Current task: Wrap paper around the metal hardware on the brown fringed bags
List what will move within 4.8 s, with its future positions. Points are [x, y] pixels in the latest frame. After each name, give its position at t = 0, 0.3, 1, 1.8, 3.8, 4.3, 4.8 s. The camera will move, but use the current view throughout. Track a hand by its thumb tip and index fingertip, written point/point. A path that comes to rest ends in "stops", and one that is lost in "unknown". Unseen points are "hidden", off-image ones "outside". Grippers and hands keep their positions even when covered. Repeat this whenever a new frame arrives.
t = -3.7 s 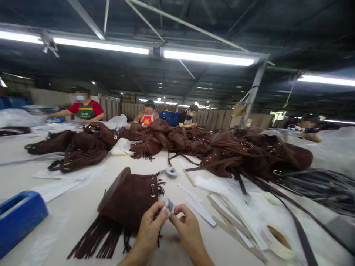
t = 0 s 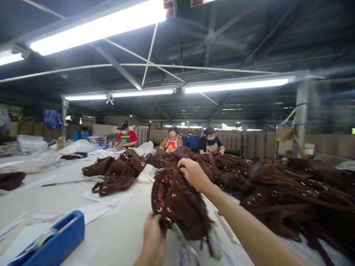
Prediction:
brown fringed bag: [179, 203] [204, 221] [196, 239] [189, 249] [192, 257] [192, 252] [193, 247]
right hand: [182, 172]/[178, 172] [176, 234]/[172, 243] [208, 263]/[194, 245] [183, 255]/[187, 253] unknown

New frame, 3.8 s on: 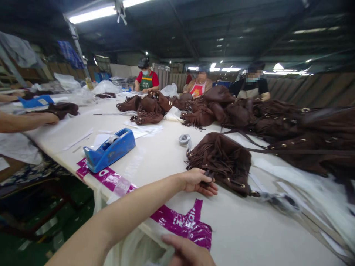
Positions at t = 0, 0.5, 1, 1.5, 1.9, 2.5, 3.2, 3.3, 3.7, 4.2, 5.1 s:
brown fringed bag: [221, 163] [223, 160] [225, 157] [224, 157] [225, 157] stops
white wrapping paper sheet: hidden [220, 207] [217, 198] [208, 190] [214, 188] [215, 187] [215, 188] [216, 189] [222, 195] [219, 196] [221, 191]
left hand: [215, 181]/[214, 181] [219, 171]/[214, 175] [218, 172]/[213, 175] [215, 174]/[206, 175] [214, 175]/[203, 173] [211, 176]/[207, 173] [215, 180]/[213, 182] [216, 180]/[212, 181] [216, 180]/[212, 182] [216, 183]/[211, 181] [210, 182]/[216, 182]

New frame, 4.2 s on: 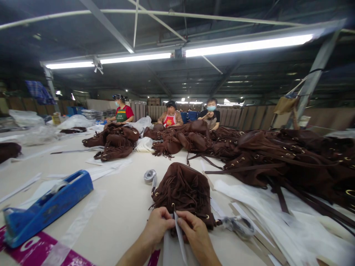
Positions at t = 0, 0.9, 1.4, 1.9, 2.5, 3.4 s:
white wrapping paper sheet: [177, 239] [179, 233] [176, 229] [173, 225] [171, 237] [170, 240]

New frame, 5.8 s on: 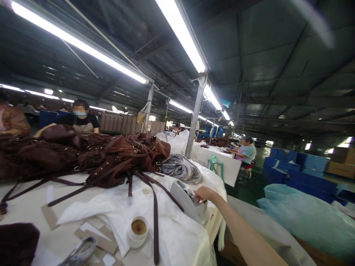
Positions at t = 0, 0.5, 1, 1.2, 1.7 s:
right hand: [191, 196]/[192, 195] [205, 192]/[205, 193] unknown

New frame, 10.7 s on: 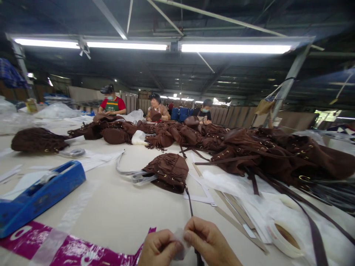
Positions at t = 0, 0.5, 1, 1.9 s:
small white paper piece: [180, 243] [177, 239] [175, 246] [168, 231]
left hand: [183, 243]/[182, 257] [180, 241]/[170, 245] [175, 248]/[175, 245] [170, 221]/[172, 222]
right hand: [183, 231]/[188, 243] [194, 239]/[201, 243] [181, 220]/[183, 225] [176, 212]/[183, 219]

